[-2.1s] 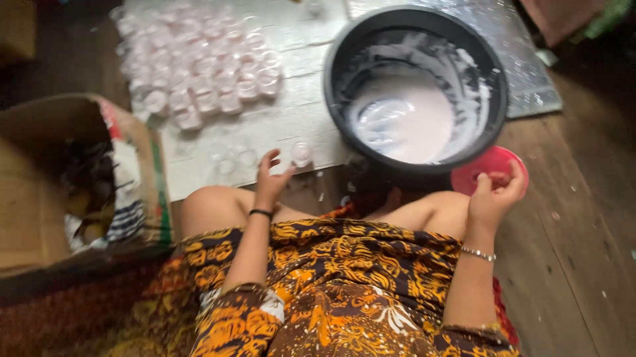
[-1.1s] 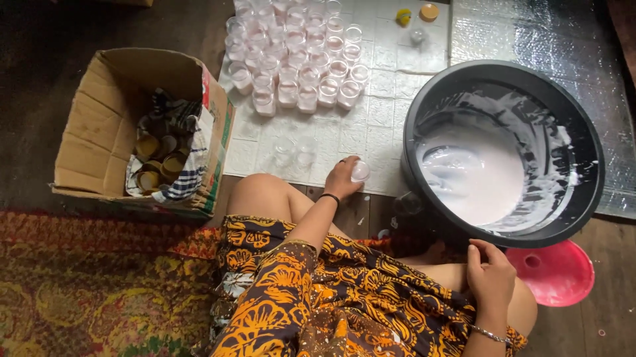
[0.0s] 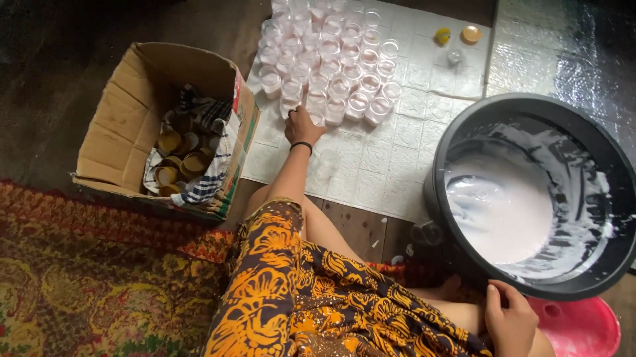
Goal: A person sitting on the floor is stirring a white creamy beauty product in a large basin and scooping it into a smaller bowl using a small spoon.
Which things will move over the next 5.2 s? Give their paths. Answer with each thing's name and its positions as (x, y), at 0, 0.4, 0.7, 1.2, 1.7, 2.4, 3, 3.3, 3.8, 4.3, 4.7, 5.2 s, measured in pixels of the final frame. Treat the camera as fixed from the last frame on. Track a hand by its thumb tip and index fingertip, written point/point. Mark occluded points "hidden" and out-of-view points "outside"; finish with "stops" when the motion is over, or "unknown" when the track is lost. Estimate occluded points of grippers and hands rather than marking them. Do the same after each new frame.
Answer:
empty clear plastic jar: (302, 164) (302, 164) (302, 164) (302, 164) (303, 156) (306, 142) (373, 183) (369, 189) (360, 190) stops
left hand: (324, 129)/(304, 114) (321, 125)/(302, 113) (324, 124)/(300, 112) (303, 112)/(299, 107) (309, 185)/(314, 146) (308, 159)/(290, 146) (379, 205)/(367, 174) (373, 207)/(364, 177) (362, 201)/(359, 178) stops
right hand: (494, 291)/(495, 284) (493, 290)/(494, 286) (492, 289)/(494, 284) (494, 289)/(496, 283) (494, 294)/(495, 286) (493, 294)/(493, 287) (488, 296)/(487, 288) (488, 294)/(487, 286) (552, 326)/(554, 315) outside outside (602, 351)/(601, 345)

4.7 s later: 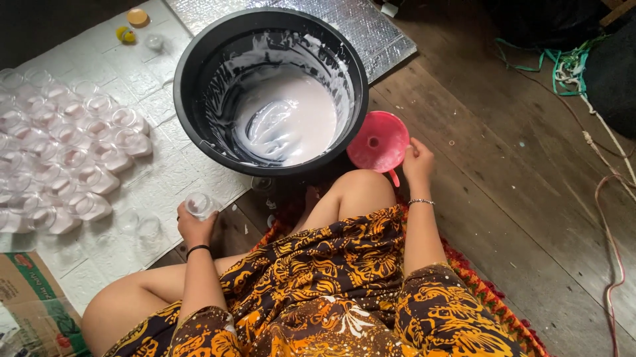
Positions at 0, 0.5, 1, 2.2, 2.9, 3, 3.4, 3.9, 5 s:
pink plastic funnel: (378, 141) (379, 141) (386, 134) (262, 118) (163, 188) (164, 191) (171, 196) (183, 192) (183, 189)
pink plastic spoon: (394, 177) (394, 177) (394, 177) (394, 177) (394, 177) (394, 177) (394, 177) (394, 177) (379, 153)
left hand: (216, 209)/(188, 201) (217, 209)/(189, 201) (216, 210)/(187, 202) (210, 215)/(185, 204) (209, 212)/(185, 204) (210, 211)/(188, 203) (202, 212)/(196, 210) (199, 212)/(194, 209) (150, 221)/(147, 212)
right hand: (409, 148)/(412, 139) (410, 134)/(408, 131) (418, 132)/(419, 134) (319, 106)/(315, 105) (202, 164)/(204, 166) (203, 166)/(202, 169) (205, 172)/(206, 176) (205, 173)/(212, 168) (393, 160)/(403, 155)

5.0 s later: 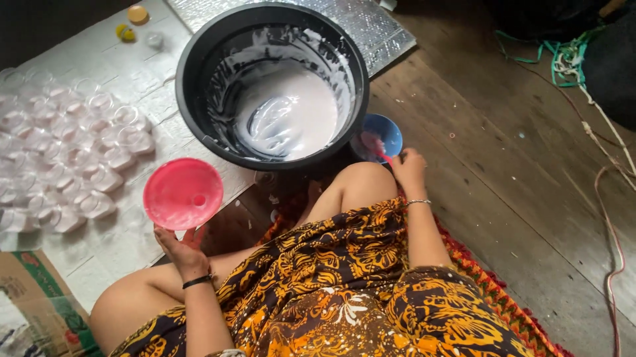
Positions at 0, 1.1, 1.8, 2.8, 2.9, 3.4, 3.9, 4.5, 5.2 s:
pink plastic spoon: (379, 150) (385, 133) (301, 90) (241, 96) (232, 112) (268, 100) (286, 82) (262, 84) (244, 86)
right hand: (394, 156)/(403, 151) (406, 146)/(405, 149) (320, 97)/(319, 96) (261, 102)/(251, 99) (250, 110)/(240, 110) (288, 102)/(283, 99) (287, 90)/(289, 91) (274, 85)/(275, 87) (257, 97)/(255, 94)

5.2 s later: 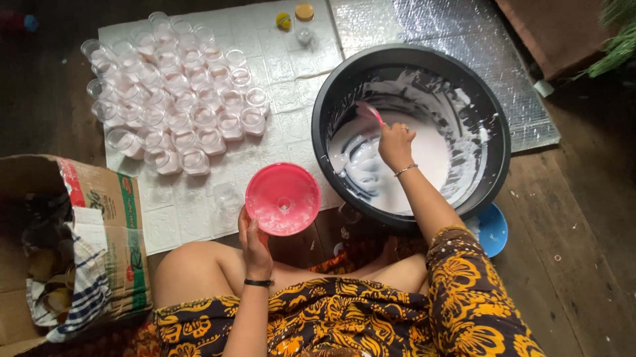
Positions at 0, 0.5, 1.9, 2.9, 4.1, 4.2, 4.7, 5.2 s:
pink plastic funnel: (283, 198) (279, 202) (280, 202) (281, 205) (280, 215) stops
pink plastic spoon: (373, 113) (348, 160) (373, 157) (348, 148) (356, 139) (361, 143) (359, 146) (339, 155)
left hand: (255, 218)/(248, 201) (254, 218)/(248, 201) (254, 217)/(248, 201) (254, 219)/(248, 203) (249, 222)/(239, 208) (241, 233)/(235, 216) (223, 314)/(257, 299) (245, 334)/(275, 313)
right hand: (385, 133)/(384, 129) (382, 162)/(370, 159) (395, 161)/(397, 160) (362, 157)/(363, 158) (382, 157)/(380, 159) (386, 160)/(386, 165) (389, 164)/(389, 172) (376, 172)/(374, 178)

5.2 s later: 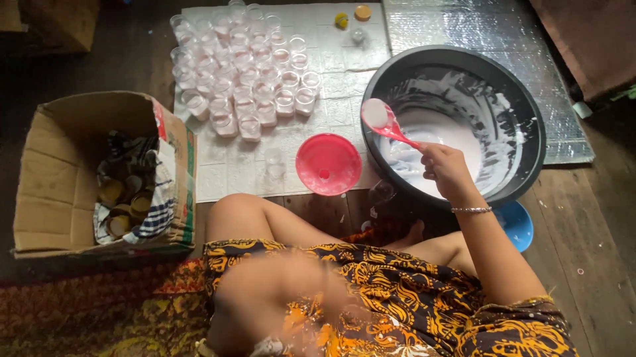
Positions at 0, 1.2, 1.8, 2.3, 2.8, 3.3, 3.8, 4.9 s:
pink plastic funnel: (328, 164) (327, 162) (329, 163) (330, 163) (330, 164) (323, 165) (324, 163) (317, 174)
pink plastic spoon: (385, 122) (342, 157) (341, 151) (345, 145) (338, 152) (333, 157) (333, 154) hidden
left hand: (304, 222)/(325, 221) (309, 175)/(296, 162) (310, 177)/(298, 162) (310, 178)/(298, 162) (308, 178)/(297, 163) (305, 176)/(295, 165) (305, 179)/(294, 163) (305, 186)/(289, 164)
right hand: (418, 141)/(414, 147) (373, 169)/(369, 165) (369, 168)/(367, 162) (371, 165)/(370, 159) (364, 170)/(362, 165) (357, 176)/(355, 168) (356, 173)/(355, 167) (340, 160)/(340, 165)

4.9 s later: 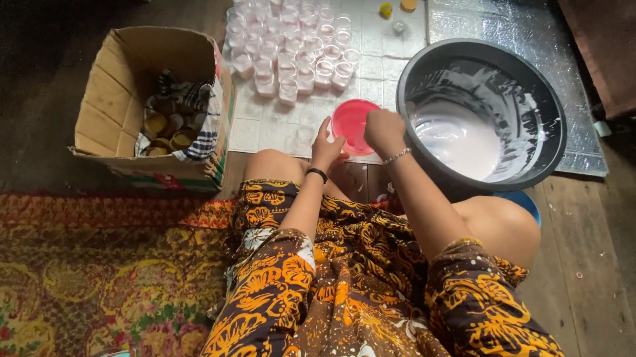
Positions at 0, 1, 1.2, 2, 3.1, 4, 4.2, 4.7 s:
pink plastic spoon: hidden (365, 125) (370, 120) (360, 124) (376, 109) (364, 121) (363, 127) (371, 116)
left hand: (342, 140)/(329, 118) (342, 135)/(333, 114) (341, 134)/(332, 113) (346, 148)/(338, 142) (343, 137)/(331, 118) stops
right hand: (377, 124)/(376, 129) (387, 133)/(387, 134) (391, 127)/(393, 129) (378, 139)/(380, 132) (394, 129)/(396, 130) (387, 124)/(390, 127) (386, 124)/(388, 127) (400, 123)/(401, 120)

